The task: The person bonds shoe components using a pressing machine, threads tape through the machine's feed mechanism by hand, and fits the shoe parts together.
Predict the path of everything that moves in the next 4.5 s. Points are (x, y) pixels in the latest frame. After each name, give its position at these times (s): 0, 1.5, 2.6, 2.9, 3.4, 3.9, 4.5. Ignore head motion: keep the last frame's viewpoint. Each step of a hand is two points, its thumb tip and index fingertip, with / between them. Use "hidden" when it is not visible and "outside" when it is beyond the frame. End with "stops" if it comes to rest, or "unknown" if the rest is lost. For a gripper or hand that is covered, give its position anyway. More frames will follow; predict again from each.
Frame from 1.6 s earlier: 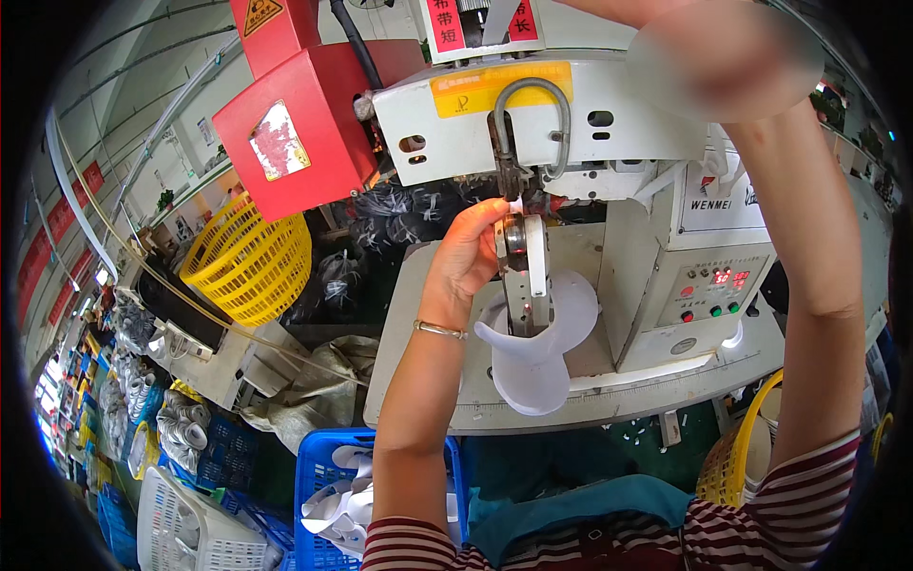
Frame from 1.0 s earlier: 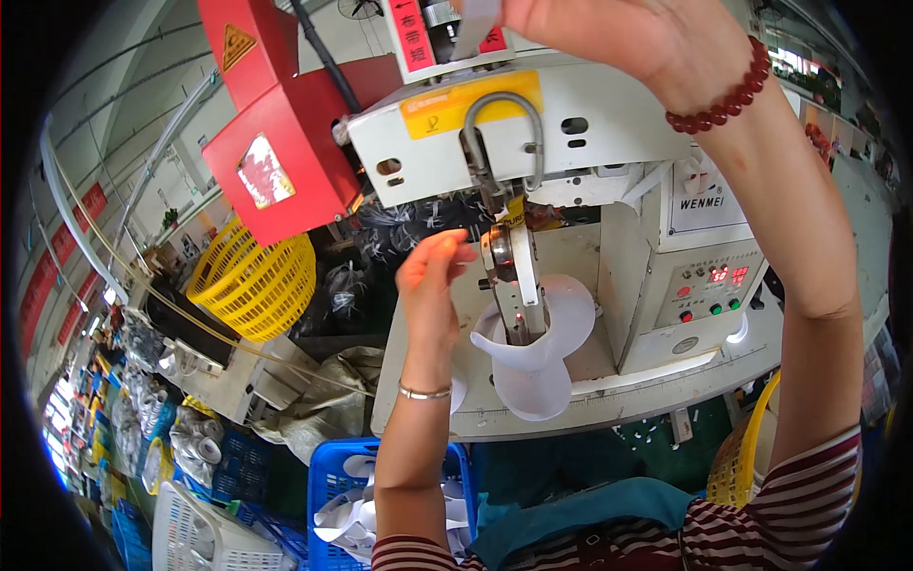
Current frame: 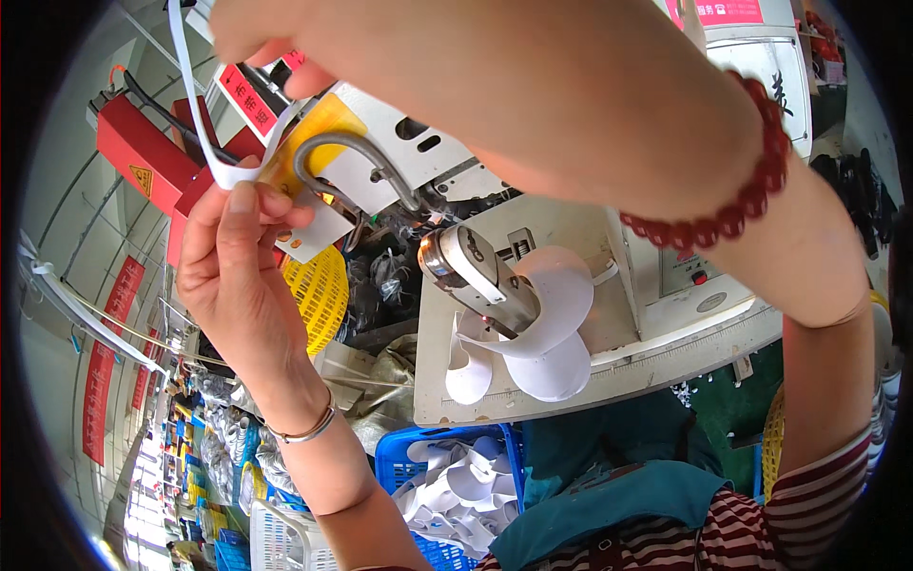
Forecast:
left hand: (236, 199)/(247, 170) (211, 272)/(243, 212) (235, 281)/(265, 247) (272, 342)/(297, 319) (428, 333)/(435, 320) (504, 252)/(510, 247) (486, 252)/(494, 255)
right hand: (341, 92)/(325, 36) (746, 265)/(719, 284) (683, 312)/(667, 336) (583, 357)/(577, 370) (571, 341)/(569, 361) (585, 345)/(583, 360) (577, 357)/(582, 359)

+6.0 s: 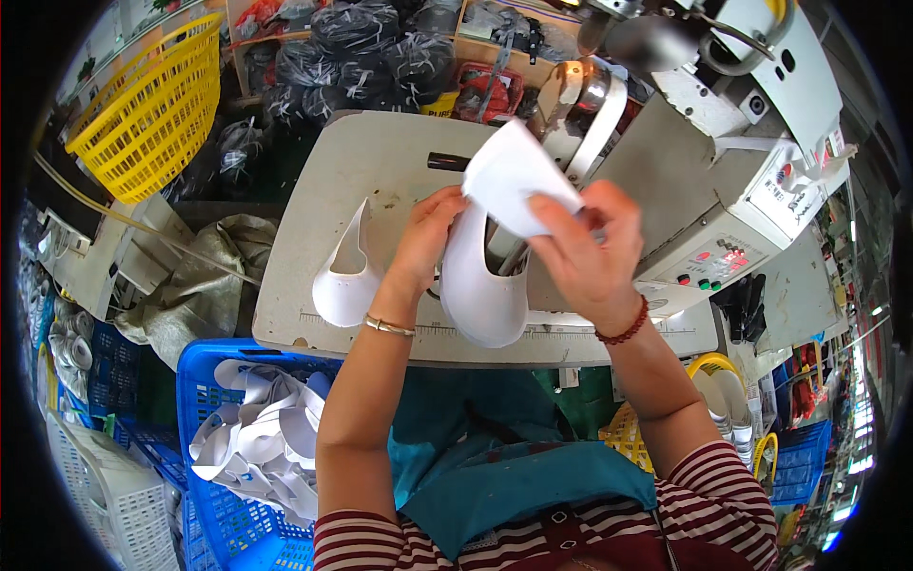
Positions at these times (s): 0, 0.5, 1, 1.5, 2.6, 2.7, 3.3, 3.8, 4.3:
white shoe upper with taped seam: (516, 178) (536, 197) (518, 211) (528, 217) (535, 218) (534, 216) (533, 215) (525, 212) (530, 200)
white shoe upper: (482, 293) (488, 283) (494, 261) (497, 254) (494, 244) (494, 242) (493, 238) (485, 249) (488, 244)
left hand: (460, 198)/(477, 190) (474, 180)/(491, 180) (484, 265)/(473, 223) (484, 276)/(472, 244) (483, 286)/(480, 264) (491, 283)/(485, 253) (493, 271)/(489, 260) (475, 298)/(474, 291) (475, 298)/(471, 295)
right hand: (540, 235)/(534, 208) (572, 247)/(589, 216) (526, 269)/(556, 237) (550, 259)/(572, 217) (562, 260)/(586, 216) (560, 256)/(583, 211) (560, 260)/(580, 216) (548, 262)/(568, 228) (548, 254)/(570, 224)

